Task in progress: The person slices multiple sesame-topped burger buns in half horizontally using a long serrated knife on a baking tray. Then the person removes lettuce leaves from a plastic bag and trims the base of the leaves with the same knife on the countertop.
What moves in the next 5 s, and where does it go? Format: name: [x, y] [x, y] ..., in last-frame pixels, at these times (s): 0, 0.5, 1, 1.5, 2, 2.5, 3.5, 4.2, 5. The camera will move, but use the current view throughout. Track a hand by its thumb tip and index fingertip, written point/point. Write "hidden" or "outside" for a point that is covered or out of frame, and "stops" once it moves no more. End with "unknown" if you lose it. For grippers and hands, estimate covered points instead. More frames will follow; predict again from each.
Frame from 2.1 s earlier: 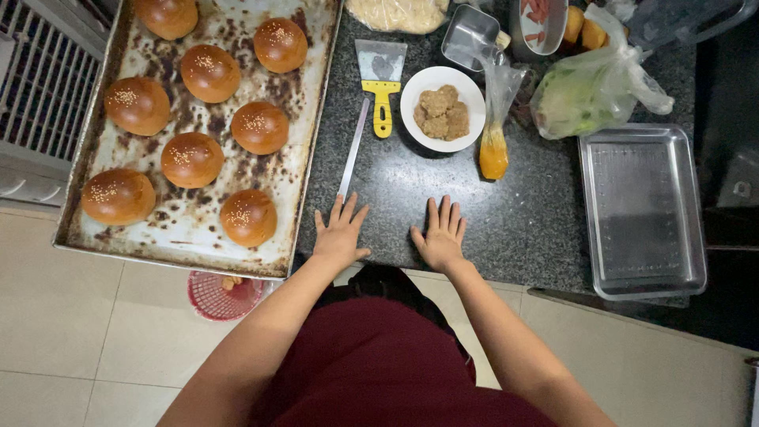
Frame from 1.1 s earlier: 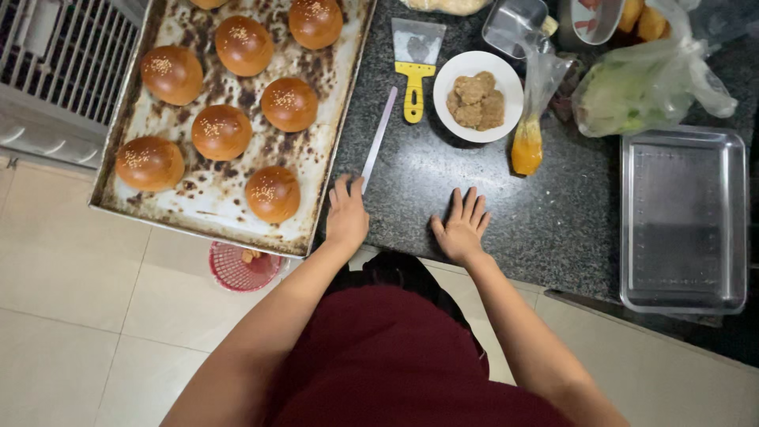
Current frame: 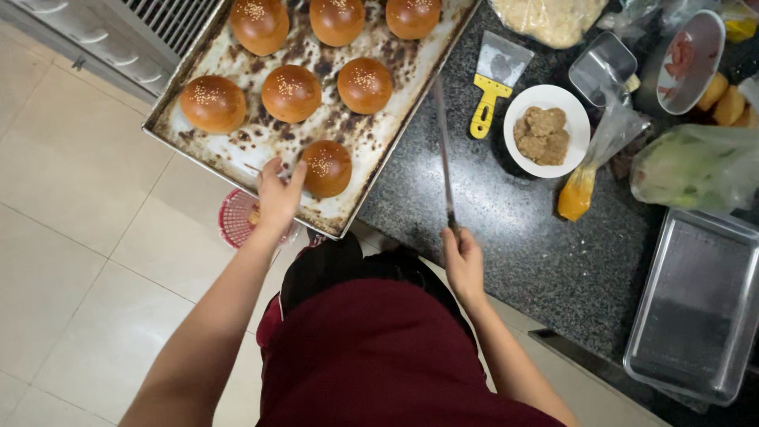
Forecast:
long serrated knife: [447, 172] [381, 163] [373, 157] [382, 177] [383, 182] [364, 171] [355, 169] [361, 182] [343, 177]
sesame-topped burger bun: [324, 168] [332, 162] [320, 160] [313, 151] [323, 146] [325, 147] [327, 149] [327, 151] [326, 155]
left hand: [302, 164]/[276, 157] [354, 174]/[319, 145] [323, 152]/[284, 147] [337, 171]/[313, 120] [348, 154]/[323, 123] [348, 153]/[327, 125] [349, 153]/[328, 125] [342, 147]/[321, 124] [336, 143]/[319, 125]
right hand: [446, 231]/[442, 241] [400, 219]/[402, 221] [399, 216]/[402, 208] [415, 223]/[413, 206] [418, 224]/[412, 209] [397, 213]/[393, 199] [389, 208]/[385, 195] [398, 218]/[393, 203] [383, 209]/[377, 195]

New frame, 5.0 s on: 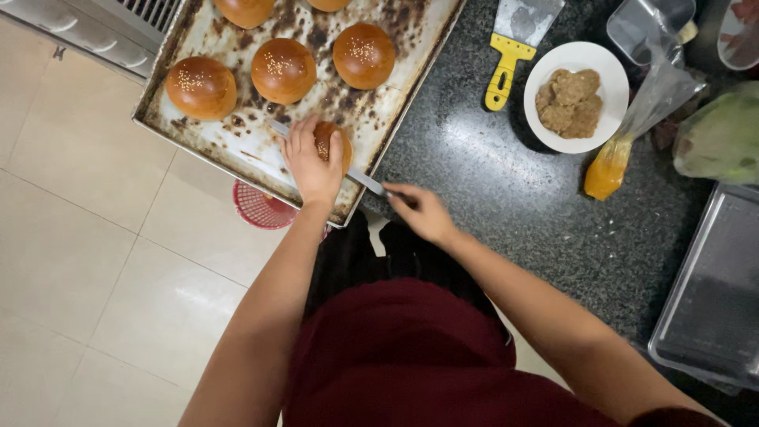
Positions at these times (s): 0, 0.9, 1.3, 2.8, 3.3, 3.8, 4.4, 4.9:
long serrated knife: [347, 168] [415, 208] [461, 118] [398, 129] [368, 163] [359, 169] [348, 162] [349, 168]
sesame-topped burger bun: [325, 148] [324, 149] [330, 150] [335, 114] stops
sesame-topped burger bun: [283, 70] [283, 70] [283, 70] [268, 90] [272, 161] [273, 148] [282, 142] [281, 140]
left hand: [336, 134]/[316, 115] [332, 134]/[307, 113] [357, 174]/[311, 106] [296, 115]/[251, 54] [275, 190]/[289, 140] [306, 155]/[244, 126] [307, 162]/[280, 116] [302, 142]/[278, 118]
right hand: [391, 201]/[385, 185] [467, 231]/[456, 220] [502, 178]/[494, 170] [432, 197]/[425, 188] [414, 210]/[409, 199] [402, 215]/[401, 197] [384, 208]/[381, 192] [384, 214]/[381, 197]

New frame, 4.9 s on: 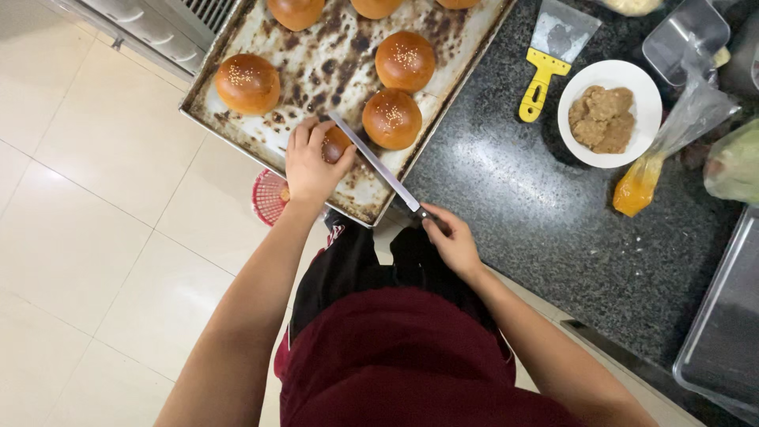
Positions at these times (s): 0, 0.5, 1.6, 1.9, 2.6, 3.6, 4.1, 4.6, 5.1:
long serrated knife: [390, 177] [364, 152] [354, 159] [370, 180] [342, 170] [421, 213] [438, 105] [426, 87] [365, 124]
sesame-topped burger bun: [327, 146] [327, 147] [320, 151] [318, 149] [310, 154] [312, 155] [310, 137] [291, 48] [244, 36]
sesame-topped burger bun: [247, 83] [247, 83] [247, 83] [247, 83] [247, 83] [247, 83] [247, 83] [247, 83] [225, 90]
left hand: [351, 148]/[330, 124] [348, 150]/[327, 124] [343, 149]/[313, 126] [343, 148]/[311, 125] [339, 150]/[305, 127] [342, 152]/[303, 125] [348, 159]/[296, 103] [344, 79]/[292, 19] [249, 113]/[195, 53]
right hand: [424, 223]/[421, 206] [404, 201]/[405, 187] [394, 201]/[401, 197] [412, 222]/[415, 216] [387, 209]/[387, 199] [488, 240]/[481, 235] [492, 175]/[481, 169] [458, 173]/[449, 165] [402, 199]/[394, 192]

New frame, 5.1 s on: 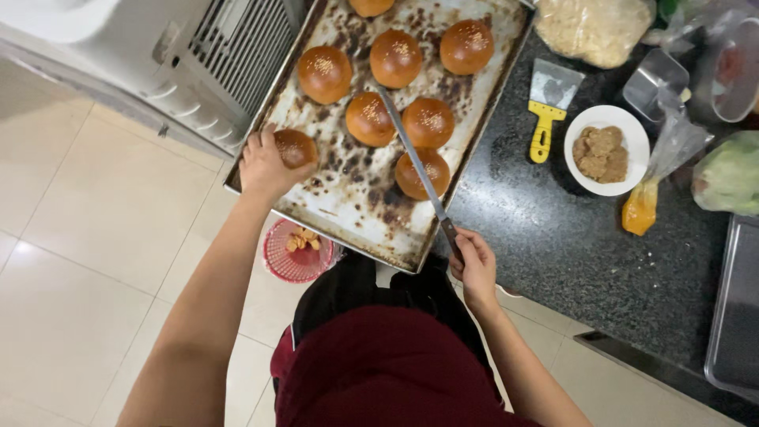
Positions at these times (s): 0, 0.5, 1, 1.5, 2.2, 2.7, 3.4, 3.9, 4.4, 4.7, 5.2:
long serrated knife: [421, 174] [390, 191] [388, 204] [387, 213] [375, 200] [385, 218] [360, 204] [357, 208] [353, 212] [374, 233] [376, 242]
sesame-topped burger bun: [289, 152] [335, 182] [341, 192] [339, 195] [340, 193] [338, 196] [337, 193] stops
left hand: [314, 171]/[268, 121] [341, 215]/[331, 152] [364, 213]/[331, 163] [356, 217]/[344, 172] [357, 204]/[346, 173] [357, 205]/[346, 177] [354, 202]/[341, 177] [354, 200]/[339, 176] [352, 196]/[337, 170] stops
right hand: [462, 238]/[452, 232] [435, 246]/[426, 242] [432, 254]/[426, 249] [424, 262]/[423, 250] [411, 247]/[411, 234] [421, 264]/[421, 249] [401, 250]/[400, 238] [403, 248]/[401, 236] [401, 255]/[400, 242] [423, 274]/[419, 261] [423, 277]/[419, 265]

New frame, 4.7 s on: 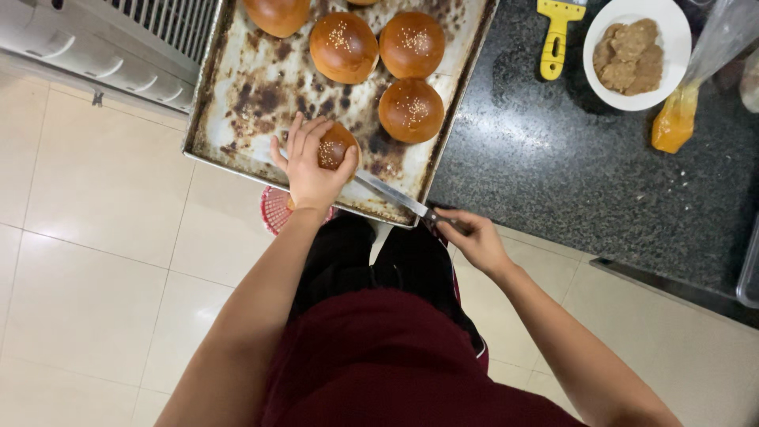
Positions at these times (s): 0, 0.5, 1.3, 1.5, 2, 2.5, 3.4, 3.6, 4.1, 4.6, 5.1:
long serrated knife: [382, 187] [385, 197] [516, 181] [477, 134] [424, 79] [433, 96] [413, 73] [408, 68] [443, 75] [483, 62] [487, 78]
sesame-topped burger bun: [410, 110] [410, 110] [410, 110] [410, 110] [410, 110] [410, 110] [410, 110] [410, 110] [410, 110] [426, 98] [327, 66]
sesame-topped burger bun: [344, 47] [344, 47] [344, 47] [344, 47] [344, 47] [346, 54] [236, 138] [247, 130] [236, 122] stops
sesame-topped burger bun: [331, 147] [331, 146] [330, 145] [329, 150] [240, 67] [248, 55] stops
left hand: [352, 149]/[331, 123] [351, 148]/[331, 121] [358, 157]/[315, 115] [360, 172]/[303, 112] [280, 96]/[206, 25] [360, 86]/[319, 9] [273, 157]/[203, 97] [282, 152]/[221, 89] [331, 135]/[284, 68] [448, 130]/[407, 58] [353, 92]/[299, 20]
right hand: [438, 225]/[433, 211] [440, 229]/[434, 216] [570, 220]/[565, 239] [534, 193]/[523, 205] [464, 162]/[445, 164] [467, 176]/[449, 174] [456, 152]/[436, 152] [451, 148]/[431, 152] [475, 156]/[454, 156] [492, 147]/[470, 146] [498, 157]/[478, 154]

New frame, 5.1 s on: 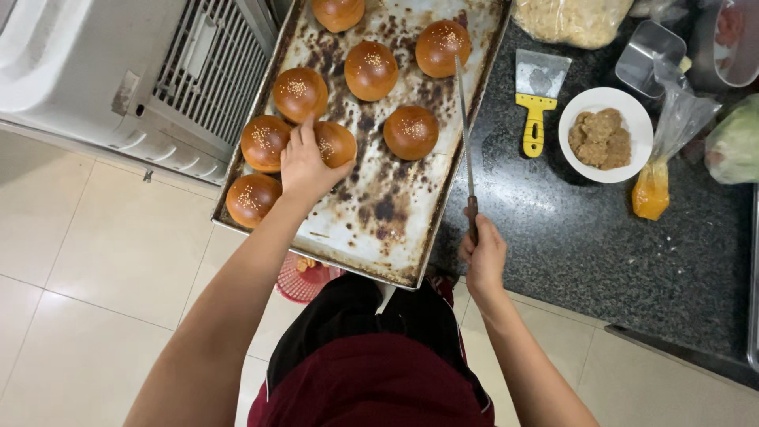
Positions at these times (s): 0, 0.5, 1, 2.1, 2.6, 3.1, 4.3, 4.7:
long serrated knife: [466, 151] [476, 159] [479, 176] [428, 237] [435, 248] [424, 244] [413, 257] [405, 250]
sesame-topped burger bun: [410, 132] [410, 121] [405, 144] [389, 207] [388, 209] [389, 211] [382, 212] [382, 210]
left hand: [352, 165]/[307, 112] [421, 145]/[390, 85] [418, 175]/[396, 119] [403, 218]/[386, 185] [403, 216]/[387, 186] [404, 218]/[386, 185] [400, 214]/[376, 181] [399, 213]/[373, 179]
right hand: [481, 217]/[464, 214] [487, 223]/[470, 219] [489, 239]/[473, 234] [457, 290]/[457, 274] [468, 298]/[467, 281] [460, 296]/[461, 279] [451, 300]/[450, 284] [447, 289]/[444, 274]

